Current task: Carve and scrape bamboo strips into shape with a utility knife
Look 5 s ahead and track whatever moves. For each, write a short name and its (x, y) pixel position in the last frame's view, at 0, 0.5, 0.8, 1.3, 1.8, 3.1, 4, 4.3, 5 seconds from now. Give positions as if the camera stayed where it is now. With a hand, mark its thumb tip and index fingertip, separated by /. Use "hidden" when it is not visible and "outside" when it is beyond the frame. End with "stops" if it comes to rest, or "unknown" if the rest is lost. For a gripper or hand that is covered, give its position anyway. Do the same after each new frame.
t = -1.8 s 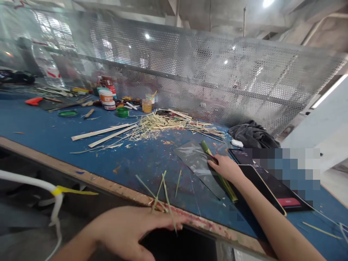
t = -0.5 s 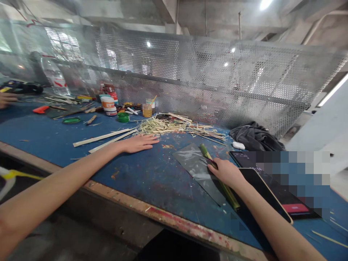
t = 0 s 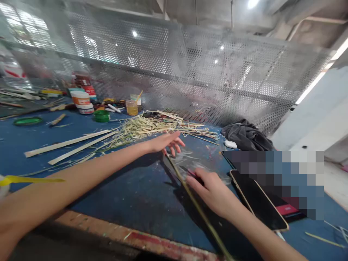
green bamboo strip: (193, 201) (192, 206) (199, 203) (197, 194) (199, 200) (199, 198) stops
dark utility knife with magenta handle: (196, 178) (213, 171) (224, 167) (199, 179) (198, 180) (199, 184) (201, 185) (203, 197) (201, 187)
left hand: (181, 132)/(183, 146) (178, 169)/(177, 172) (186, 163)/(177, 165) (195, 162)/(185, 159) (196, 165)/(185, 163) (193, 162)/(184, 161) (193, 162)/(185, 161) (191, 160)/(184, 159) (191, 159)/(184, 158)

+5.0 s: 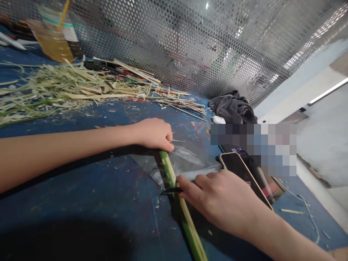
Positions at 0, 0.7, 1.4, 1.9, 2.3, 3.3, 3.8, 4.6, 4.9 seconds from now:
green bamboo strip: (181, 202) (180, 202) (159, 234) (156, 234) (160, 235) (160, 235) (159, 234) (161, 235) (161, 237)
dark utility knife with magenta handle: (183, 190) (190, 210) (157, 227) (165, 187) (167, 179) (165, 217) (169, 184) outside (169, 183)
left hand: (169, 147)/(158, 147) (167, 146)/(157, 145) (172, 146)/(159, 144) (167, 147)/(169, 141) (180, 161)/(192, 153) stops
right hand: (187, 193)/(183, 185) (193, 213)/(189, 201) (158, 233)/(170, 232) (162, 192)/(173, 193) (165, 186)/(176, 182) (166, 224)/(173, 226) (166, 191)/(177, 192) outside (169, 189)/(178, 190)

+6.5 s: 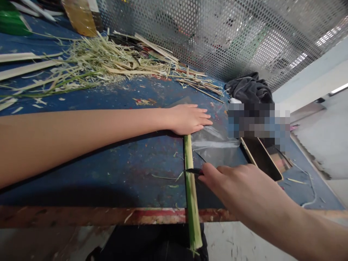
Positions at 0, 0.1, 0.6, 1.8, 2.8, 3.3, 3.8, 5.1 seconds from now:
green bamboo strip: (191, 183) (191, 183) (191, 181) (189, 176) (187, 213) stops
dark utility knife with magenta handle: (202, 173) (201, 184) (208, 177) hidden (205, 235) (205, 236) (200, 259) hidden
right hand: (212, 182)/(211, 185) (215, 193)/(212, 198) (208, 183)/(217, 189) unknown

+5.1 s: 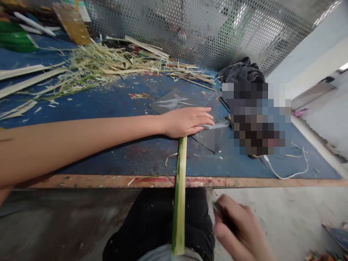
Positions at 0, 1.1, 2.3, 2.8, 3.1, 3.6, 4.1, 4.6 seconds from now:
green bamboo strip: (181, 186) (174, 127) (163, 141) (171, 145) (166, 145) (169, 145) (174, 145) (177, 144)
dark utility knife with magenta handle: hidden (222, 157) (175, 189) (181, 188) (180, 209) (188, 197) (190, 197) (192, 195)
left hand: (203, 129)/(213, 128) (183, 101)/(181, 133) (161, 119)/(160, 153) (166, 121)/(165, 152) (166, 119)/(163, 151) (169, 121)/(168, 151) (173, 124)/(175, 150) (173, 122)/(171, 150)

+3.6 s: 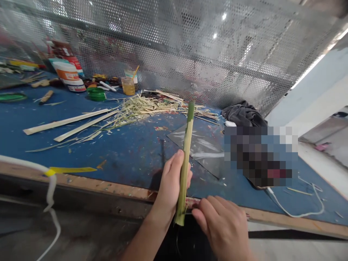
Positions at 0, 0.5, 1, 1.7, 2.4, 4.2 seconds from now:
green bamboo strip: (185, 164) (188, 165) (190, 164) (194, 162) (191, 161) (184, 159)
dark utility knife with magenta handle: (197, 209) (198, 209) (200, 208) (207, 203) (222, 224) (202, 137)
left hand: (186, 148)/(183, 168) (188, 150)/(188, 169) (188, 149)/(185, 168) (193, 152)/(190, 171) (191, 151)/(188, 169) (187, 165)/(186, 163)
right hand: (193, 208)/(203, 216) (198, 209)/(208, 220) (197, 215)/(205, 222) (201, 203)/(214, 215) (197, 225)/(211, 233) (211, 148)/(200, 141)

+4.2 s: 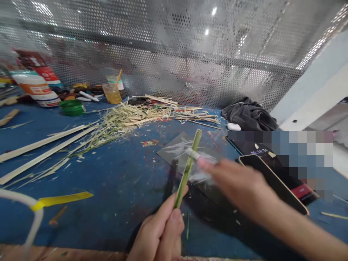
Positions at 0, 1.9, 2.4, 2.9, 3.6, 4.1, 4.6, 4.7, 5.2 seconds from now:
green bamboo strip: (180, 194) hidden hidden (180, 191) (191, 214) (194, 207) (212, 197) (207, 191) (203, 193)
dark utility knife with magenta handle: (202, 161) (215, 142) (216, 141) (258, 124) (215, 169) (210, 162) (214, 165) (209, 152) (203, 182)
right hand: (216, 178)/(199, 167) (226, 166)/(205, 158) (240, 143)/(222, 135) (256, 128)/(246, 129) (209, 157)/(205, 159) (201, 152)/(193, 156) (205, 145)/(200, 158) (208, 148)/(204, 161) (207, 181)/(210, 192)

